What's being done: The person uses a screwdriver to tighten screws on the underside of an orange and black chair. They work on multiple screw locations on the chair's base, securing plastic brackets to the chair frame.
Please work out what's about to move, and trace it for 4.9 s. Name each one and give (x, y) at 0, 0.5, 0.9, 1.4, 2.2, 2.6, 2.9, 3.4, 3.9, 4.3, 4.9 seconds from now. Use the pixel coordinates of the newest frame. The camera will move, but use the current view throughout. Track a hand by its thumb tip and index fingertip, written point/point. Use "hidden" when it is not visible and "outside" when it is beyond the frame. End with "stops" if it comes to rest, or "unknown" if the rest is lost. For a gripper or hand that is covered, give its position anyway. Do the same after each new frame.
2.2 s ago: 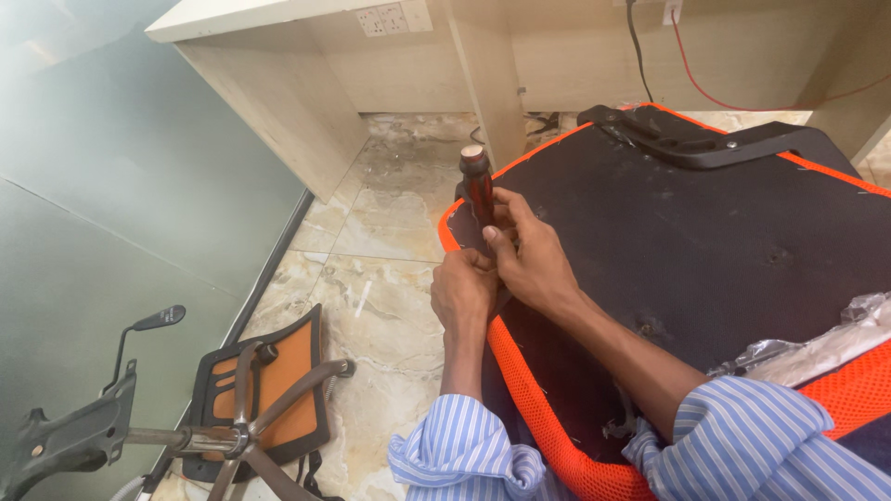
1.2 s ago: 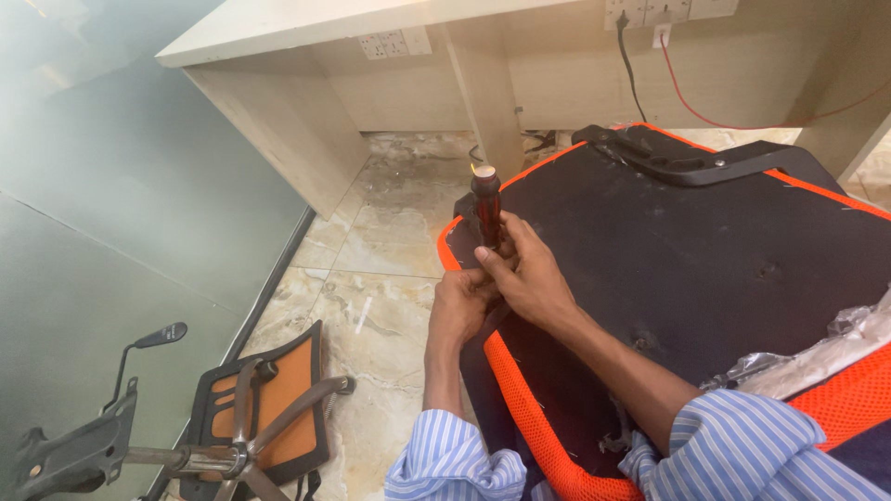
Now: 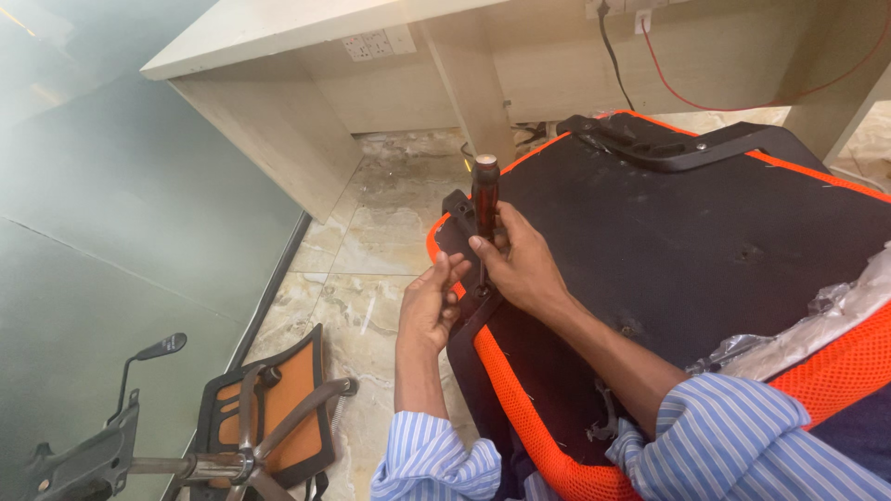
screwdriver with dark red handle: (484, 209) (483, 212) (461, 219) (455, 223) (454, 225) (446, 222) (467, 231) (448, 239) (472, 206) (485, 182) (489, 177)
left hand: (443, 255)/(459, 258) (487, 285)/(488, 271) (482, 287)/(478, 282) (482, 287)/(476, 281) (473, 279)/(473, 281) (479, 284)/(476, 283) (481, 288)/(473, 283) (474, 281)/(467, 279) (478, 269)/(479, 278) (494, 255)/(499, 250) (501, 252)/(503, 245)
right hand: (475, 241)/(482, 209) (464, 250)/(485, 219) (460, 254)/(466, 212) (450, 267)/(465, 214) (450, 267)/(465, 220) (467, 239)/(456, 209) (448, 264)/(475, 235) (442, 278)/(452, 229) (460, 240)/(472, 203) (482, 213)/(499, 178) (484, 206)/(503, 173)

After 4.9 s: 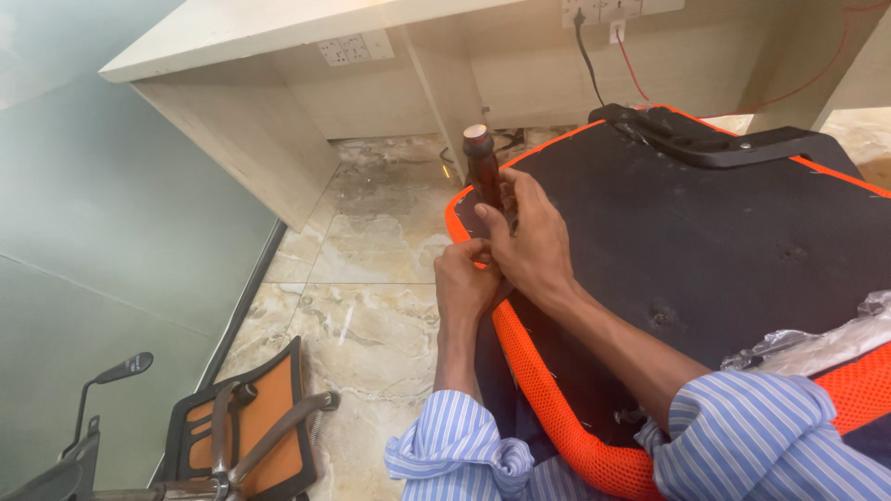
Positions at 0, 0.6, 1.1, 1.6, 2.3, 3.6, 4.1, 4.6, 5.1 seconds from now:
screwdriver with dark red handle: (486, 178) (477, 196) (499, 197) (487, 195) (498, 186) (489, 191) (505, 205) (496, 214) (493, 195)
right hand: (481, 208)/(500, 174) (460, 232)/(486, 195) (477, 223)/(500, 191) (481, 225)/(490, 184) (492, 218)/(507, 171) (490, 227)/(493, 182) (471, 238)/(495, 196) (475, 233)/(482, 196) (482, 228)/(507, 170)

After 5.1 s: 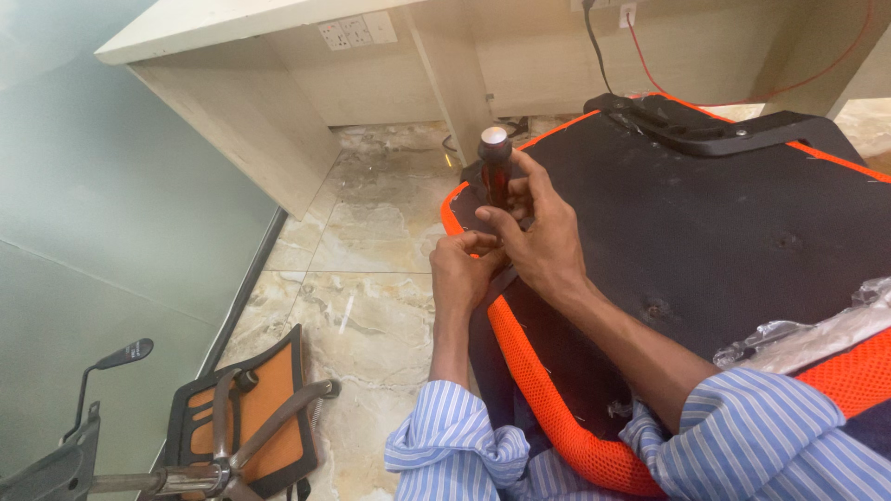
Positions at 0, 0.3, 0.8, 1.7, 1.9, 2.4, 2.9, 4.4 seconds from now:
screwdriver with dark red handle: (496, 181) (476, 183) (500, 188) (489, 175) (492, 178) (488, 169) (508, 183) (489, 175)
right hand: (484, 214)/(510, 156) (479, 218)/(484, 172) (473, 225)/(492, 178) (488, 208)/(488, 167) (480, 215)/(493, 177) (489, 211)/(505, 157) (475, 219)/(494, 184) (467, 221)/(496, 168)

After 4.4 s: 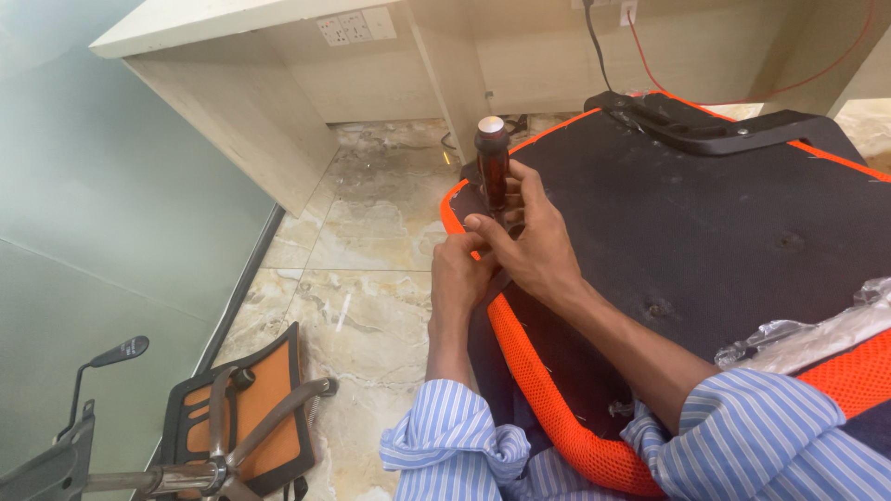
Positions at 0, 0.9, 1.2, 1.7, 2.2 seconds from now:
screwdriver with dark red handle: (493, 173) (541, 172) (541, 180) (568, 163) (577, 164)
left hand: (504, 253)/(501, 242) (490, 225)/(495, 226) (482, 224)/(483, 227) (416, 233)/(429, 232) (406, 239)/(423, 219)
right hand: (470, 219)/(500, 165) (504, 196)/(523, 162) (503, 198)/(522, 168) (532, 173)/(552, 152) (553, 159)/(557, 146)

